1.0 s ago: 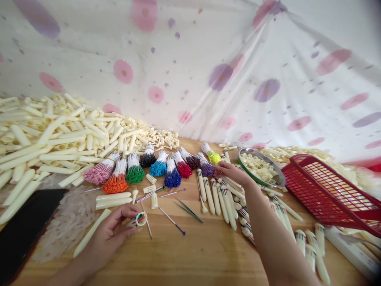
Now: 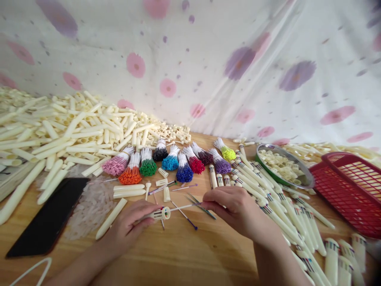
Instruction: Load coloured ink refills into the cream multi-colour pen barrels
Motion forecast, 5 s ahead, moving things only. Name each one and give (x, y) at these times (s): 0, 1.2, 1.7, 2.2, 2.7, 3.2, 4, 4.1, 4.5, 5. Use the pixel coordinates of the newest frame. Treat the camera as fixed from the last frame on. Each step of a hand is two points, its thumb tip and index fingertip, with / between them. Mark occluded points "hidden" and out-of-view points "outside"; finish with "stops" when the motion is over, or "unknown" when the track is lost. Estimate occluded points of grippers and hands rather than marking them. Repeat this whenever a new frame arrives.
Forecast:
cream multi-colour pen barrel: (155, 215) (156, 215) (156, 214) (155, 213) (155, 213) (154, 214) (154, 223) (155, 222) (155, 216) (156, 228)
purple ink refill: (185, 207) (185, 212) (184, 210) (183, 210) (181, 210) (168, 214) hidden hidden hidden hidden
teal tweezers: (202, 207) (202, 207) (202, 207) (202, 207) (202, 207) hidden hidden hidden (197, 202) (189, 218)
blue-tipped ink refill: (185, 215) (185, 215) (185, 215) (185, 215) (185, 215) (182, 212) (180, 209) (180, 209) (184, 211) (184, 211)
left hand: (150, 218)/(161, 207) (152, 219)/(161, 207) (152, 218)/(162, 207) (152, 218)/(161, 206) (152, 219)/(160, 207) (153, 220)/(161, 207) (151, 222)/(157, 216) (150, 221)/(157, 214) (147, 219)/(157, 209) (150, 232)/(161, 220)
right hand: (205, 202)/(205, 207) (199, 210)/(201, 217) (198, 209)/(202, 216) (197, 207)/(204, 216) (195, 207)/(203, 218) (172, 212)/(178, 215) (184, 210)/(186, 210) (185, 209)/(185, 210) (197, 203)/(197, 199) (197, 216)/(193, 216)

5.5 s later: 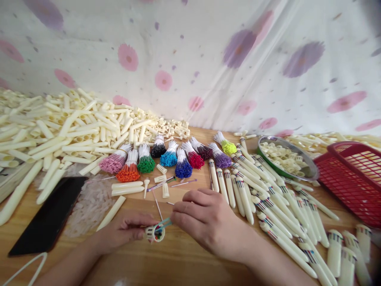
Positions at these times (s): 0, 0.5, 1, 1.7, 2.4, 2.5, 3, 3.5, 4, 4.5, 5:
cream multi-colour pen barrel: (151, 233) (151, 231) (151, 233) (150, 237) (154, 221) (154, 221) (154, 217) (151, 209) (150, 202) stops
teal tweezers: (167, 222) (167, 224) (166, 225) (167, 229) (171, 220) (171, 220) (166, 221) (189, 194) (197, 203) stops
left hand: (150, 234)/(162, 237) (148, 233)/(161, 238) (148, 235)/(160, 242) (148, 239)/(160, 251) (152, 227)/(162, 213) (152, 227)/(162, 213) (151, 221)/(159, 210) (151, 216)/(154, 201) (149, 209)/(152, 195) stops
right hand: (178, 220)/(175, 222) (177, 222)/(177, 224) (175, 226)/(177, 227) (176, 229)/(182, 232) (183, 212)/(186, 223) (183, 211)/(186, 223) (181, 213)/(181, 221) (192, 196)/(196, 196) (235, 141)/(236, 143) (224, 144)/(226, 142) (222, 146)/(222, 145)

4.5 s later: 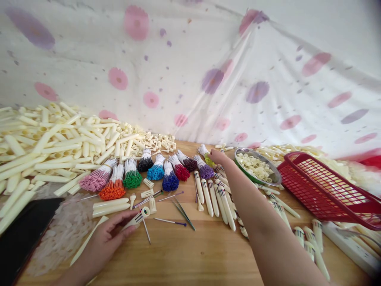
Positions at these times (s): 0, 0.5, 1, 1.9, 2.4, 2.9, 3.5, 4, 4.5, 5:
cream multi-colour pen barrel: (137, 219) (136, 221) (135, 218) (141, 223) (143, 225) (143, 228) (142, 225) (140, 225) (137, 232) (134, 246)
teal tweezers: (184, 214) (184, 214) (184, 214) (184, 214) hidden hidden hidden (188, 221) (182, 200) (156, 230)
yellow ink refill: hidden hidden (215, 162) (165, 207) (161, 215) (159, 219) (160, 214) hidden hidden hidden
left hand: (135, 225)/(139, 213) (135, 227)/(138, 214) (133, 224)/(137, 211) (135, 227)/(144, 216) (137, 229)/(147, 217) (138, 232)/(149, 219) (135, 231)/(144, 218) (133, 231)/(141, 218) (134, 236)/(143, 223) (133, 239)/(145, 246)
right hand: (207, 157)/(209, 154) (205, 158)/(206, 157) (208, 164)/(214, 165) (178, 202)/(173, 207) (170, 210)/(169, 216) (164, 214)/(164, 221) (168, 211)/(166, 212) (175, 205)/(177, 205) (185, 204)/(181, 202) (174, 231)/(162, 226)

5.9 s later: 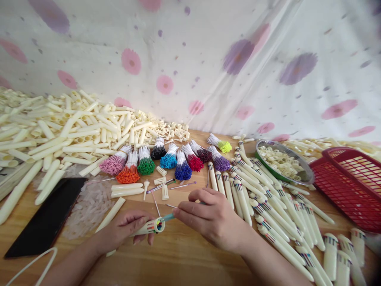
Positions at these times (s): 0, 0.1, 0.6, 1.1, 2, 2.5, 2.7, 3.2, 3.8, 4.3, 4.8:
cream multi-colour pen barrel: (148, 227) (148, 227) (154, 217) (152, 213) (145, 211) (126, 190) (122, 187) (139, 199) (143, 207) (149, 211) (154, 205)
teal tweezers: (170, 217) (169, 217) (174, 214) (175, 210) (201, 203) stops
cream pen cap with stem: (146, 188) (146, 188) (146, 188) (146, 188) (146, 188) (146, 188) (145, 187) (180, 180) (160, 203) (162, 206) (166, 202)
left hand: (146, 220)/(158, 228) (147, 220)/(159, 226) (149, 220)/(157, 209) (148, 219)/(156, 206) (145, 212)/(149, 206) (130, 196)/(127, 186) (124, 192)/(123, 181) (135, 204)/(142, 191) (139, 212)/(148, 199) (146, 216)/(155, 207) (151, 208)/(159, 199)
right hand: (185, 219)/(175, 213) (185, 219)/(175, 214) (188, 212)/(177, 212) (193, 212)/(181, 205) (161, 225)/(152, 222) (159, 184)/(153, 182) (148, 186)/(146, 184) (181, 176)/(175, 175) (163, 197)/(169, 201) (161, 195)/(170, 210) (165, 185)/(171, 202)

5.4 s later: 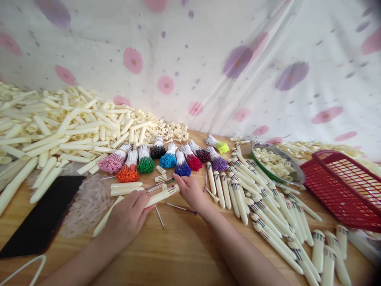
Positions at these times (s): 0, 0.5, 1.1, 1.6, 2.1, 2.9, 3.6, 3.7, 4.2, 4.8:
cream multi-colour pen barrel: (157, 199) (164, 202) (165, 204) (166, 205) (164, 203) (166, 207) (165, 203) (165, 204) (171, 207) (165, 206)
cream pen cap with stem: (176, 188) (176, 180) (175, 182) (176, 182) (174, 179) (177, 183) (175, 180) (174, 181) (179, 190) (176, 182)
left hand: (151, 203)/(151, 204) (165, 210)/(160, 221) (164, 214)/(163, 220) (165, 215)/(164, 220) (160, 211)/(164, 219) (162, 213)/(167, 224) (160, 213)/(165, 220) (161, 214)/(165, 220) (166, 218)/(167, 222) (162, 214)/(166, 221)
right hand: (173, 175)/(182, 190) (184, 178)/(169, 187) (171, 192)/(160, 185) (181, 182)/(161, 183) (182, 176)/(161, 181) (189, 176)/(163, 175) (173, 187)/(164, 175) (170, 190)/(164, 176) (180, 177)/(163, 182) (176, 188)/(163, 186)

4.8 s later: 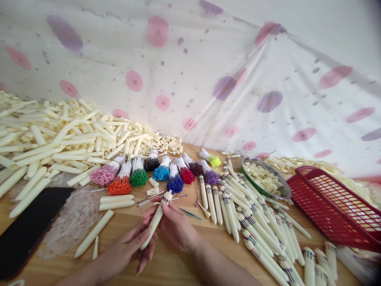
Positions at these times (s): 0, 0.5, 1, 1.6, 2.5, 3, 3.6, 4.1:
cream multi-colour pen barrel: (156, 220) (156, 215) (175, 201) (228, 205) stops
cream pen cap with stem: (168, 195) (167, 199) (178, 181) hidden hidden hidden hidden hidden
plain cream pen barrel: hidden hidden hidden hidden (99, 153) (142, 197) (149, 215) (150, 217)
slotted cream pen top: hidden hidden (157, 205) (157, 205) (157, 205) (166, 202) (167, 215) (168, 213)
left hand: (153, 229)/(156, 238) (154, 226)/(146, 239) (155, 228)/(159, 227) (151, 226)/(152, 223) (104, 153)/(101, 152) (139, 190)/(143, 193) (148, 220)/(158, 210) (150, 221)/(157, 214)
right hand: (168, 201)/(155, 199) (171, 193)/(164, 198) (172, 194)/(169, 188) (216, 175)/(217, 179) (156, 207)/(157, 203) (160, 205)/(163, 201) (169, 217)/(163, 211) (164, 213)/(167, 215)

